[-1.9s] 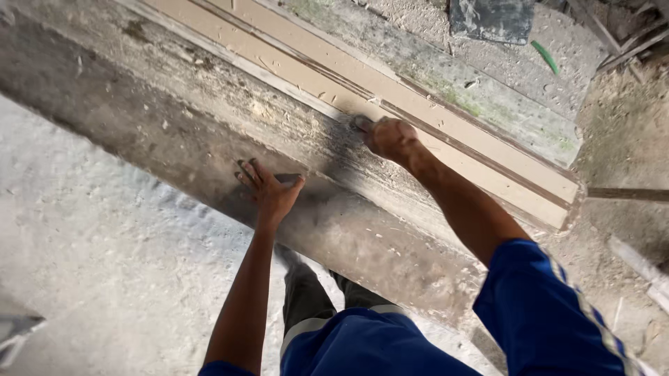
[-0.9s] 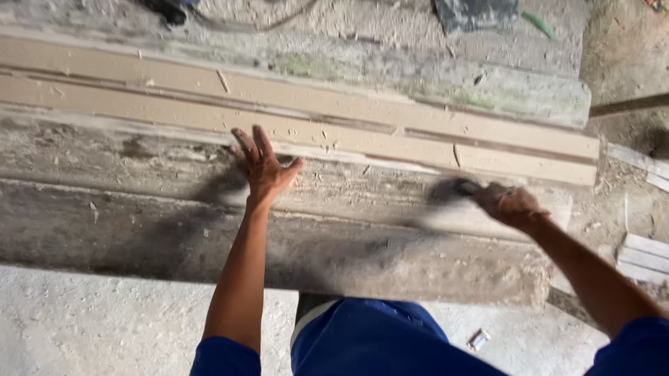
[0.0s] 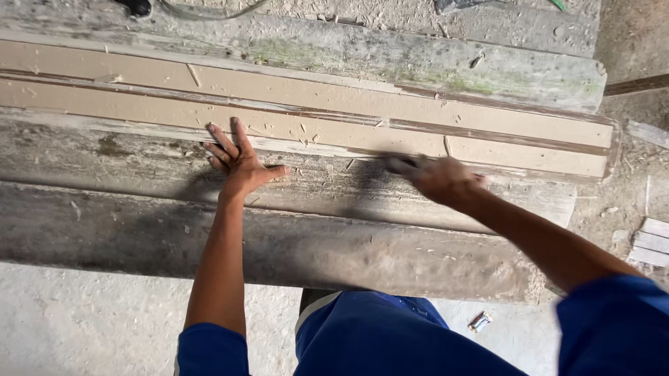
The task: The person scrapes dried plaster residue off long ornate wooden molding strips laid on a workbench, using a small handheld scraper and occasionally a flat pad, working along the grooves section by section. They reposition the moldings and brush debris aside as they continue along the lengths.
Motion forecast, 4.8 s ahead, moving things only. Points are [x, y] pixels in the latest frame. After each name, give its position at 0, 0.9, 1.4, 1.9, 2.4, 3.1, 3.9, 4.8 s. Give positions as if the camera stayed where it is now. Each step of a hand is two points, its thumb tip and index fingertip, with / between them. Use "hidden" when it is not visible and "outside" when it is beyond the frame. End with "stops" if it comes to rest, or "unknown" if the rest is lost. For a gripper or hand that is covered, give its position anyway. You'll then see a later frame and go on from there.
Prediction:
small handheld scraper: [408, 166] [309, 142] [313, 147] [303, 141] [524, 185] [429, 161] [517, 149] [440, 127]
left hand: [289, 170]/[230, 120] [288, 163]/[235, 118] [288, 166]/[239, 117] [286, 165]/[238, 115] [269, 166]/[223, 120] [326, 130]/[269, 102] [319, 139]/[272, 110] [335, 141]/[284, 98]
right hand: [407, 173]/[388, 160] [320, 149]/[300, 139] [326, 155]/[304, 143] [316, 151]/[296, 138] [514, 194]/[503, 169] [438, 171]/[410, 161] [513, 160]/[509, 143] [436, 136]/[422, 119]

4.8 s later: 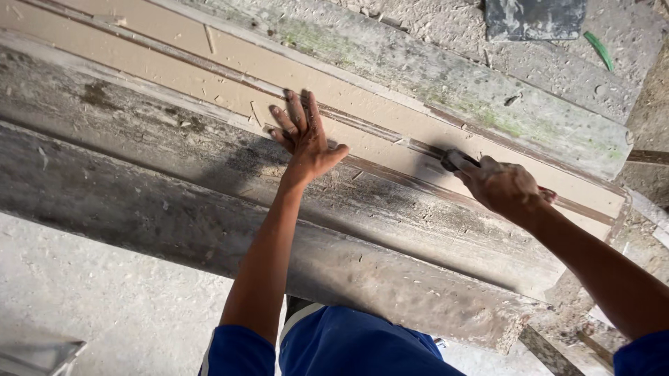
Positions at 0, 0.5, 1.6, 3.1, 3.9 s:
small handheld scraper: [462, 164] [364, 104] [419, 88] [467, 127] [337, 71]
left hand: [350, 150]/[307, 94] [277, 99]/[222, 84] [238, 93]/[196, 78] [232, 92]/[190, 79] [243, 94]/[196, 80]
right hand: [455, 173]/[445, 151] [374, 118]/[359, 94] [411, 100]/[408, 78] [461, 134]/[456, 118] [333, 72]/[339, 63]

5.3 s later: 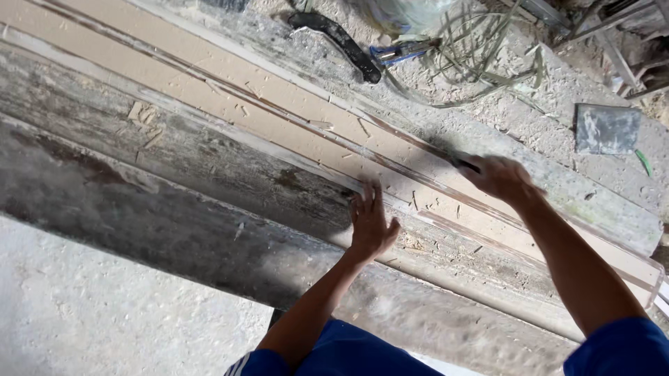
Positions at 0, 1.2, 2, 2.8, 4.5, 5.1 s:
small handheld scraper: [465, 163] [356, 95] [357, 103] [338, 81] [447, 229] [446, 226]
left hand: [395, 217]/[373, 182] [271, 121]/[212, 98] [275, 122]/[215, 95] [278, 123]/[219, 98] [266, 136]/[207, 122] [267, 133]/[209, 119]
right hand: [458, 171]/[457, 157] [353, 103]/[353, 98] [348, 106]/[344, 89] [327, 91]/[328, 75] [436, 233]/[428, 208] [431, 228]/[426, 208]

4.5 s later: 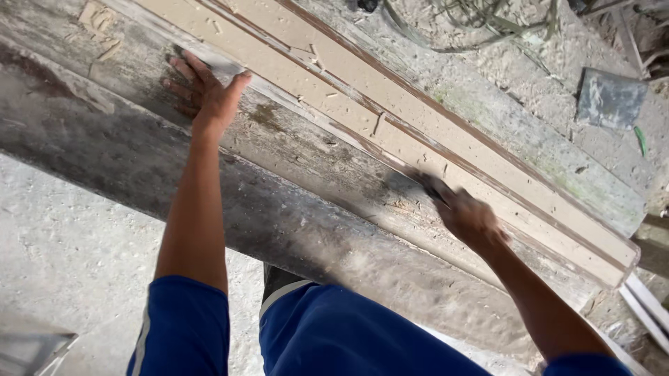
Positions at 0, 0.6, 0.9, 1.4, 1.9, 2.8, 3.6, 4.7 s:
small handheld scraper: [436, 190] [436, 188] [344, 127] [380, 145] [353, 125] [327, 119] [196, 22] [155, 20]
left hand: [250, 73]/[183, 50] [250, 70]/[186, 47] [241, 60]/[189, 43] [236, 57]/[194, 44] [229, 52]/[194, 45] outside outside outside
right hand: [424, 194]/[419, 167] [420, 190]/[416, 169] [348, 136]/[334, 111] [377, 158]/[374, 132] [355, 137]/[336, 115] [318, 130]/[317, 103] [194, 37]/[192, 21] [155, 30]/[162, 15]

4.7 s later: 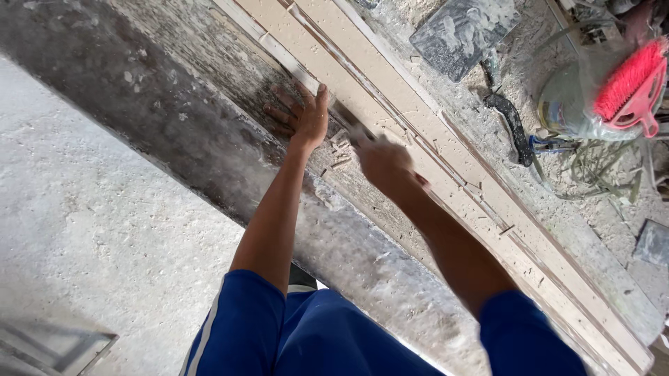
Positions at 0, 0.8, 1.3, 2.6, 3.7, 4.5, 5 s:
small handheld scraper: [361, 138] [496, 290] [523, 319] [514, 244] [394, 124] [373, 98] [316, 41]
left hand: [324, 88]/[293, 78] [430, 149]/[409, 115] [469, 319]/[472, 308] [404, 162]/[364, 117] [397, 162]/[369, 126] [315, 66]/[240, 23] [320, 67]/[250, 26]
right hand: [363, 147]/[364, 132] [488, 291]/[498, 280] [516, 319]/[526, 308] [502, 245]/[498, 226] [399, 145]/[400, 129] [370, 110]/[369, 87] [318, 61]/[327, 50]

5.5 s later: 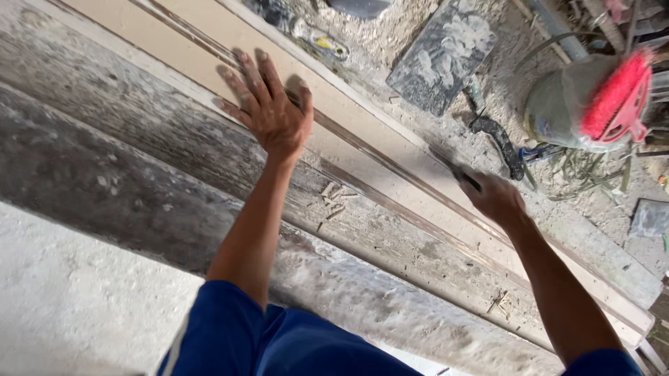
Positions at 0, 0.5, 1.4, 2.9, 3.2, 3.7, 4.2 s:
small handheld scraper: [465, 178] [456, 178] [383, 120] [315, 75] [415, 157] [474, 240] [429, 241]
left hand: [303, 85]/[261, 59] [298, 81]/[254, 53] [293, 80]/[256, 52] [283, 92]/[248, 63] [273, 92]/[241, 63] [321, 104]/[318, 79] [315, 92]/[299, 63]
right hand: [453, 181]/[455, 163] [442, 180]/[440, 162] [381, 128]/[381, 114] [329, 92]/[331, 90] [418, 163]/[418, 149] [473, 250]/[477, 235] [429, 252]/[425, 237]

